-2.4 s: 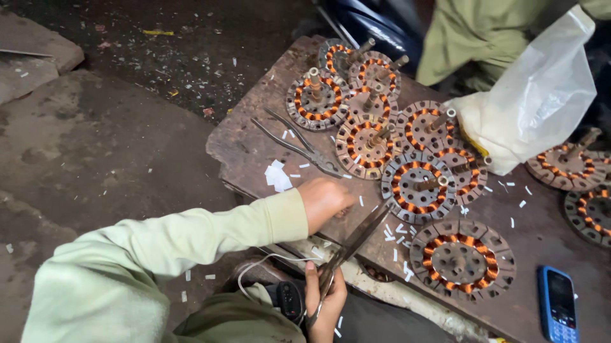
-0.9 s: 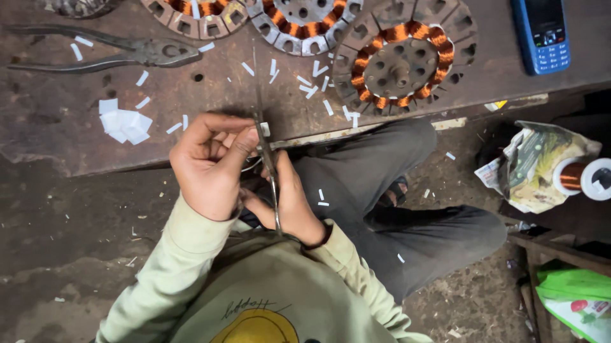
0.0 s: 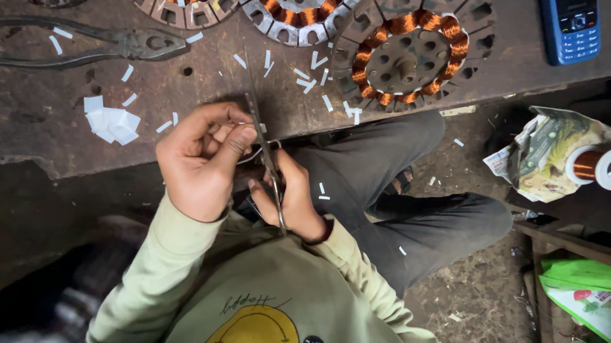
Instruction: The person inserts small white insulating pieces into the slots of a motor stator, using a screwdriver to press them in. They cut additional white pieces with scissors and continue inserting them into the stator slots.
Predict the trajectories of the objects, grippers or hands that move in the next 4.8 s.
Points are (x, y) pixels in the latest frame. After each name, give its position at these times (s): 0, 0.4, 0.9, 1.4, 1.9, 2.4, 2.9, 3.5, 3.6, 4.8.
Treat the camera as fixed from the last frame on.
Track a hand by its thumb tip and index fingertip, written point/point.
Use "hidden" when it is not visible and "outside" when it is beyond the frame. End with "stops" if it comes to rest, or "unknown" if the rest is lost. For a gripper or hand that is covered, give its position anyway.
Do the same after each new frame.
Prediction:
large metal scissors: (266, 157) (266, 157) (267, 153) (384, 191) (406, 212) (405, 215) (397, 186) stops
copper-wound motor stator with shaft: (411, 53) (411, 53) (411, 53) (411, 53) (411, 53) (411, 53) (411, 53) (391, 64) (391, 62) (408, 99)
small white insulating piece: (261, 128) (262, 137) (259, 143) (122, 85) (136, 94) (245, 109) (387, 151) (423, 66) (423, 61) (416, 123)
left hand: (247, 131)/(242, 116) (249, 139)/(246, 123) (252, 149)/(248, 135) (105, 82)/(105, 69) (117, 90)/(116, 86) (225, 117)/(236, 94) (368, 147)/(375, 138) (380, 75)/(376, 47) (378, 75)/(374, 53) (370, 129)/(398, 111)
right hand: (253, 183)/(261, 166) (244, 185)/(258, 156) (243, 172)/(254, 154) (380, 220)/(408, 209) (410, 251)/(424, 230) (424, 257)/(422, 229) (409, 179)/(422, 159) (432, 79)/(441, 69) (434, 78)/(440, 65) (427, 148)/(425, 127)

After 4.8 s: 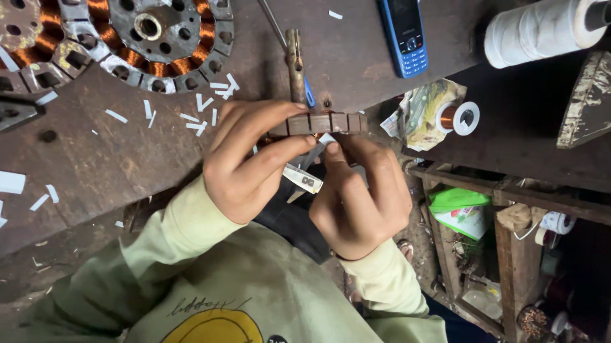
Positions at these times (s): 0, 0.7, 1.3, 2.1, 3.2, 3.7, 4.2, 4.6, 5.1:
copper-wound motor stator with shaft: (315, 124) (324, 129) (337, 135) (325, 147) (344, 151) (351, 157) (326, 172) (312, 159) (321, 154)
small white insulating piece: (327, 139) (332, 138) (339, 135) (341, 154) (335, 155) (331, 165) (327, 175) (315, 158) (326, 161)
left hand: (285, 148)/(308, 132) (294, 148)/(313, 140) (318, 145)/(289, 128) (322, 157)/(329, 125) (326, 163)/(345, 125) (329, 161)/(346, 134) (319, 181)/(319, 143) (300, 177)/(306, 138) (311, 188)/(317, 141)
right hand: (341, 159)/(335, 145) (337, 160)/(334, 141) (351, 172)/(345, 141) (359, 158)/(361, 168) (336, 160)/(342, 152) (333, 191)/(348, 167) (333, 193)/(379, 136) (313, 192)/(336, 141) (319, 197)/(341, 142)

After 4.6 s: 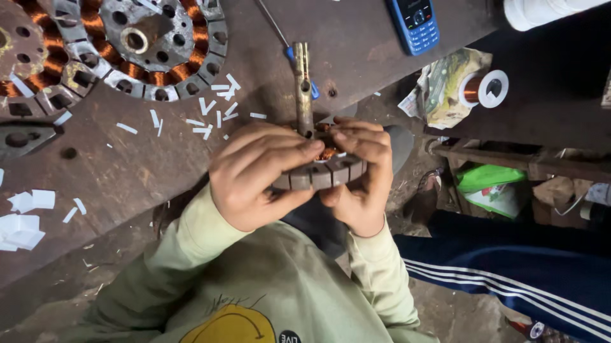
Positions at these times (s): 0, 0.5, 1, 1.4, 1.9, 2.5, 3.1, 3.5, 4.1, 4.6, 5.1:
copper-wound motor stator with shaft: (313, 164) (319, 163) (303, 128) (318, 145) (326, 142) (327, 140) (334, 145) (327, 139) (331, 141) (325, 143) (309, 135)
blue-handled screwdriver: (289, 51) (289, 51) (289, 51) (345, 45) (487, 217) (467, 194) (425, 224) (423, 179) (455, 168) (423, 88) (398, 29)
left hand: (309, 179)/(310, 142) (320, 189)/(320, 144) (302, 147)/(272, 110) (328, 165)/(326, 128) (346, 159)/(337, 126) (347, 166)/(340, 123) (342, 157)/(351, 123) (346, 163)/(339, 127) (337, 162)/(328, 127) (307, 159)/(319, 125) (312, 156)/(299, 117)
right hand: (322, 194)/(345, 141) (328, 198)/(350, 141) (319, 92)/(346, 55) (357, 59)/(377, 46) (545, 231)/(568, 197) (505, 194)/(526, 186) (425, 229)/(464, 211) (451, 194)/(458, 179) (489, 176)/(498, 159) (284, 218)/(286, 197) (424, 30)/(423, 25)

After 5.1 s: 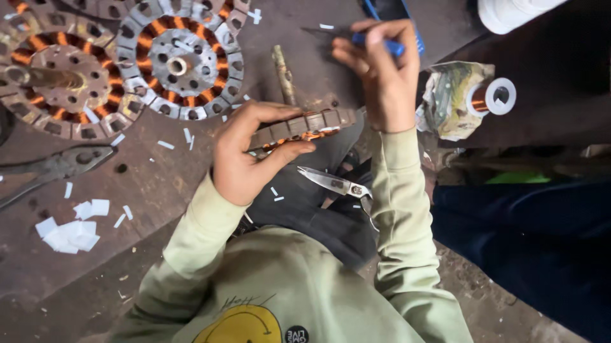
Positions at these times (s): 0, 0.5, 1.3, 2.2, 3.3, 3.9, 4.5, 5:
copper-wound motor stator with shaft: (301, 129) (287, 117) (283, 122) (276, 121) (296, 140) (300, 144) (303, 142) (300, 128)
blue-handled screwdriver: (361, 38) (311, 59) stops
small white insulating piece: hidden hidden (167, 183) (233, 177) (315, 148) hidden hidden hidden
left hand: (306, 146)/(290, 115) (304, 141)/(281, 101) (297, 142)/(282, 106) (286, 144)/(273, 104) (305, 157)/(297, 130) (312, 156)/(302, 131) (311, 161)/(306, 130) (308, 147)/(297, 115)
right hand: (381, 35)/(382, 33) (186, 208)/(150, 196) (189, 184)/(167, 180) (238, 185)/(237, 179) (326, 159)/(322, 155) (330, 183)/(317, 154) (345, 167)/(337, 162) (327, 249)/(339, 260)

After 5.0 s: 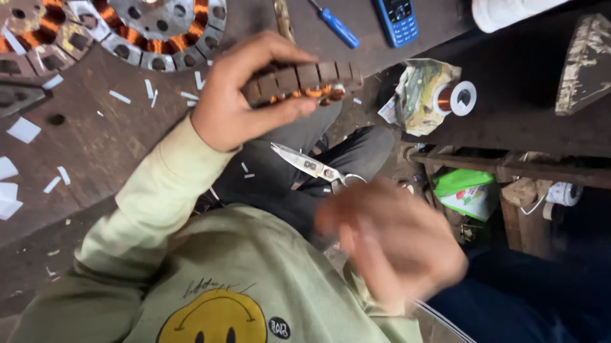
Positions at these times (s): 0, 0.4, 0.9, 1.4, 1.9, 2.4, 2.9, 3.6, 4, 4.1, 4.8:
copper-wound motor stator with shaft: (301, 83) (278, 56) (279, 51) (280, 50) (283, 51) (300, 71) (303, 83) (308, 84) (304, 86) (306, 80) (303, 114)
small white insulating piece: hidden (264, 89) (277, 72) (291, 53) (308, 30) (321, 84) (325, 95) (325, 95) (317, 100) (316, 96) (311, 113)
left hand: (307, 107)/(299, 65) (278, 52)/(267, 4) (282, 54)/(267, 29) (280, 49)/(263, 22) (277, 46)/(268, 31) (287, 93)/(295, 77) (291, 104)/(313, 90) (295, 103)/(305, 97) (310, 117)/(290, 96) (309, 116)/(285, 96) (296, 130)/(298, 91)
right hand: (342, 223)/(354, 236) (316, 228)/(317, 226) (284, 115)/(265, 86) (300, 93)/(307, 88) (332, 49)/(331, 32) (341, 100)/(340, 94) (334, 114)/(330, 98) (339, 139)/(327, 102) (336, 110)/(365, 70) (331, 113)/(358, 52) (302, 146)/(328, 104)

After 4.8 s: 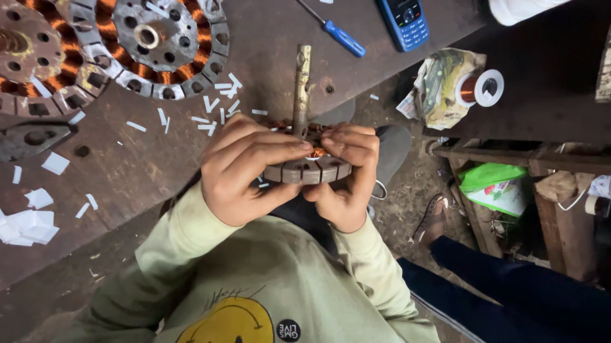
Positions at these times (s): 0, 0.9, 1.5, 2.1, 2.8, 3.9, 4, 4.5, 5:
copper-wound motor stator with shaft: (305, 160) (308, 125) (305, 135) (304, 131) (311, 139) (308, 125) (307, 125) (319, 136) (297, 107)
blue-handled screwdriver: (329, 27) (337, 42) (425, 177) (412, 183) hidden (411, 187) (396, 176) (408, 174) (525, 108)
left hand: (299, 175)/(298, 144) (312, 140)/(297, 105) (315, 160)/(306, 117) (308, 152)/(299, 112) (280, 155)/(305, 121) (317, 147)/(305, 107) (322, 155)/(307, 109) (329, 151)/(320, 121) (297, 117)/(266, 95)
right hand: (304, 190)/(332, 145) (347, 64)/(370, 50) (515, 174)/(490, 149) (478, 153)/(482, 152) (232, 195)/(250, 195) (438, 172)/(472, 152) (416, 152)/(459, 137) (433, 139)/(471, 139) (536, 113)/(559, 120)

